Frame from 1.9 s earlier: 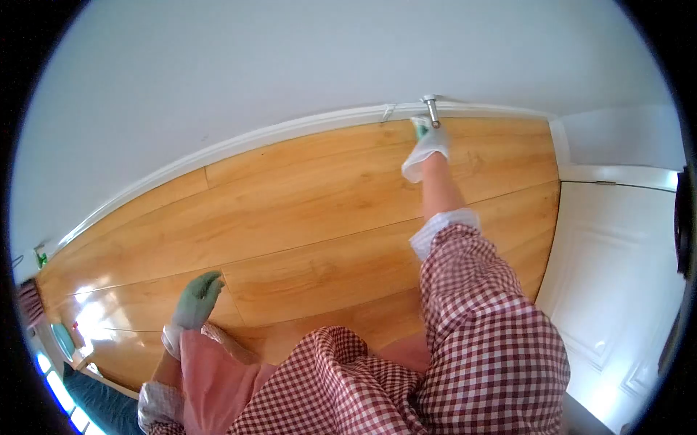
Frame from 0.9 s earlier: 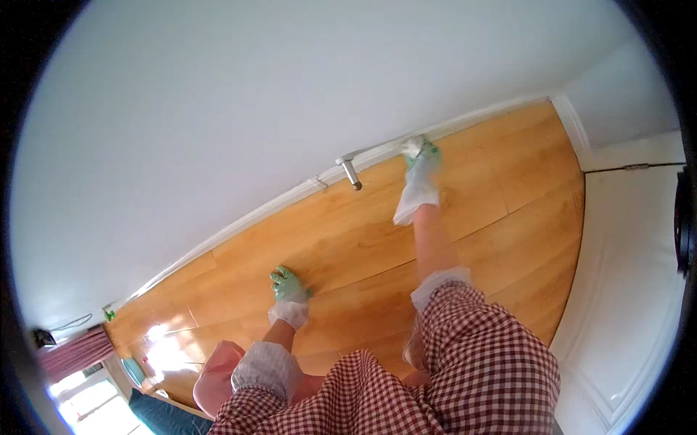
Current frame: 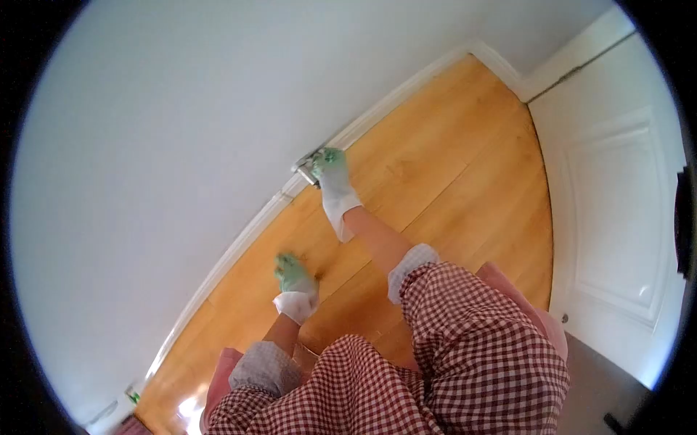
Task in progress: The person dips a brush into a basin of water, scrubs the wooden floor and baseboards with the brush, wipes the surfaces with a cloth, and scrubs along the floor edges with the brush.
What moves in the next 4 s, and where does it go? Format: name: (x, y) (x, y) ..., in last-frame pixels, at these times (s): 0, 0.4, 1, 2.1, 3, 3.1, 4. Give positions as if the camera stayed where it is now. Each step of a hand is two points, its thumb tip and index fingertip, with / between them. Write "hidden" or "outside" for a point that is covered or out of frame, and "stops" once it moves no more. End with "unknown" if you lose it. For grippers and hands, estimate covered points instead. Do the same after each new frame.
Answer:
small white wiping cloth: (314, 159) (404, 88) (442, 55) (499, 65) (521, 113) (523, 118) hidden
left hand: (302, 271)/(294, 267) (382, 220)/(353, 178) (386, 228)/(351, 180) (384, 225)/(346, 178) (379, 222)/(346, 173) (375, 227)/(344, 178) (352, 234)/(349, 205)
right hand: (316, 157)/(315, 158) (409, 81)/(412, 77) (447, 53)/(445, 52) (490, 72)/(495, 67) (519, 116)/(520, 116) (524, 127)/(525, 128) (526, 106)/(526, 107)

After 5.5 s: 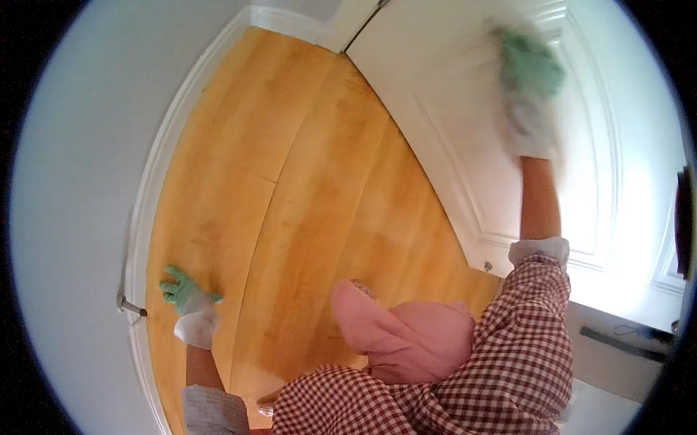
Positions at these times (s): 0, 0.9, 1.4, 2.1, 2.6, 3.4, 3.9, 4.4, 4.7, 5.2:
small white wiping cloth: hidden (354, 17) (277, 42) (252, 159) (270, 175) (307, 99) (191, 159) (316, 79) (367, 107) (334, 130)
left hand: (213, 295)/(164, 267) (215, 298)/(160, 269) (207, 301)/(188, 279) (219, 303)/(165, 270) (216, 304)/(170, 274) (271, 327)/(229, 317) (279, 342)/(246, 332) (281, 344)/(251, 336) (279, 352)/(255, 342) (298, 413)/(282, 407)
right hand: (490, 55)/(485, 39) (364, 22)/(360, 18) (286, 50)/(284, 46) (266, 149)/(260, 146) (283, 171)/(277, 175) (301, 105)/(301, 107) (196, 160)/(205, 164) (326, 89)/(319, 81) (381, 120)/(365, 106) (342, 141)/(326, 125)

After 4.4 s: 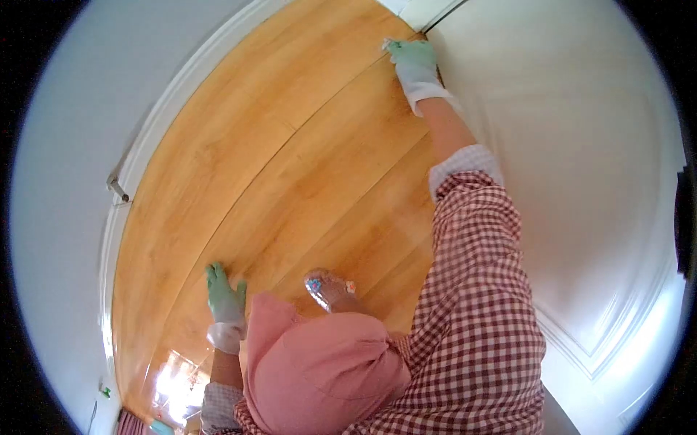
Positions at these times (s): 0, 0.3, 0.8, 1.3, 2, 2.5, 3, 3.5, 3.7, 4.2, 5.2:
small white wiping cloth: (388, 46) (429, 96) (384, 103) (261, 61) (202, 279) (165, 349) (179, 342) (197, 396) (187, 412) (185, 405) (218, 393)
left hand: (239, 285)/(215, 263) (233, 291)/(216, 271) (224, 354)/(213, 341) (180, 363)/(176, 355) (232, 375)/(225, 376) (239, 393)/(237, 401) (240, 388)/(240, 394) (230, 414)/(228, 418) outside (357, 426)/(368, 417) (317, 424)/(325, 422)
right hand: (394, 60)/(390, 50) (438, 115)/(428, 94) (388, 117)/(378, 95) (254, 70)/(268, 72) (207, 286)/(202, 278) (165, 350)/(168, 350) (178, 344)/(178, 340) (198, 396)/(197, 396) (189, 413)/(185, 409) (187, 408)/(185, 405) (210, 394)/(213, 393)

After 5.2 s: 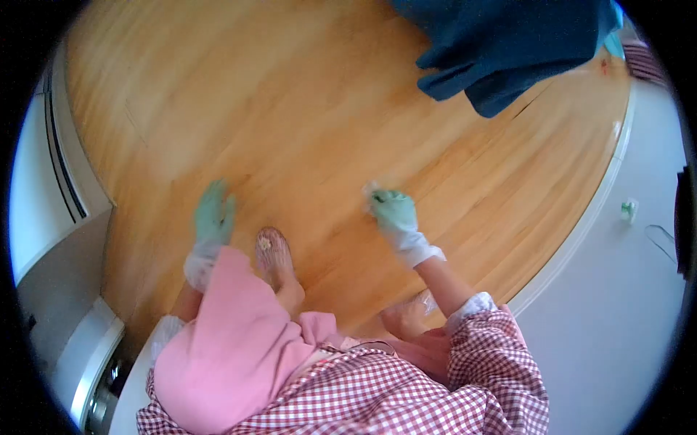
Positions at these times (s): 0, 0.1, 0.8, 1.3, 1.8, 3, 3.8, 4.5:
small white wiping cloth: (371, 194) (379, 163) (396, 118) (396, 9) (356, 26) (271, 2) (333, 48) (123, 160)
left hand: (228, 200)/(222, 183) (251, 166)/(246, 147) (278, 105)/(272, 84) (270, 86)/(264, 67) (268, 86)/(262, 65) (228, 87)/(209, 71) (200, 251)/(188, 262) (196, 253)/(187, 264)
right hand: (385, 196)/(382, 192) (389, 167)/(386, 156) (380, 133)/(399, 118) (375, 20)/(397, 7) (354, 39)/(360, 16) (276, 11)/(272, 4) (336, 70)/(334, 45) (137, 177)/(127, 162)

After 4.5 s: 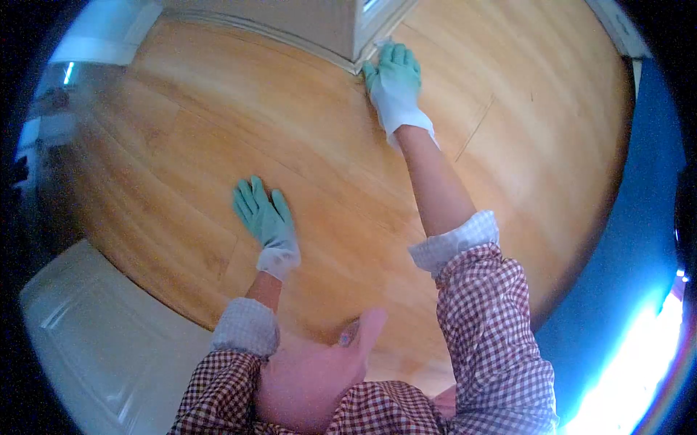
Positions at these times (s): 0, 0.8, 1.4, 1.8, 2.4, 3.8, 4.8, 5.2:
small white wiping cloth: (384, 46) (420, 113) (468, 328) (445, 268) (185, 120) (465, 357) (568, 329) (534, 292)
left hand: (276, 191)/(254, 177) (270, 188)/(249, 176) (290, 206)/(272, 190) (207, 230)/(190, 230) (192, 214)/(177, 216) (460, 336)/(468, 326) (549, 249)/(546, 243) (503, 291)/(499, 281)
right hand: (360, 72)/(380, 50) (406, 140)/(423, 110) (447, 334)/(467, 324) (420, 275)/(445, 257) (194, 145)/(188, 117) (446, 367)/(468, 356) (556, 310)/(567, 315) (510, 304)/(536, 303)

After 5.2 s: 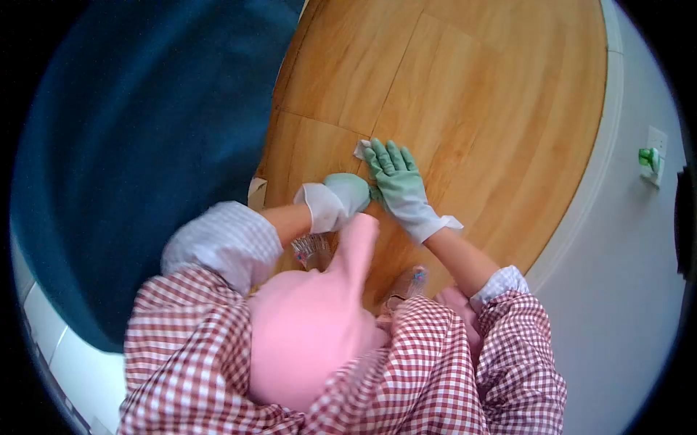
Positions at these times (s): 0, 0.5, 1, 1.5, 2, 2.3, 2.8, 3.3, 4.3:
small white wiping cloth: (363, 150) (403, 152) (413, 134) (414, 140) (381, 151) (415, 19) (382, 56) (282, 121) hidden
left hand: (354, 205)/(348, 205) (367, 199)/(363, 203) (370, 217)/(375, 211) (379, 217)/(391, 195) (381, 210)/(390, 194) (383, 212)/(393, 196) (380, 214)/(392, 195) (384, 213)/(391, 193) (374, 240)/(385, 223)
right hand: (372, 185)/(373, 146) (387, 173)/(434, 133) (390, 134)/(434, 95) (413, 119)/(389, 95) (399, 172)/(376, 166) (425, 24)/(414, 20) (398, 67)/(381, 57) (300, 153)/(280, 149) outside

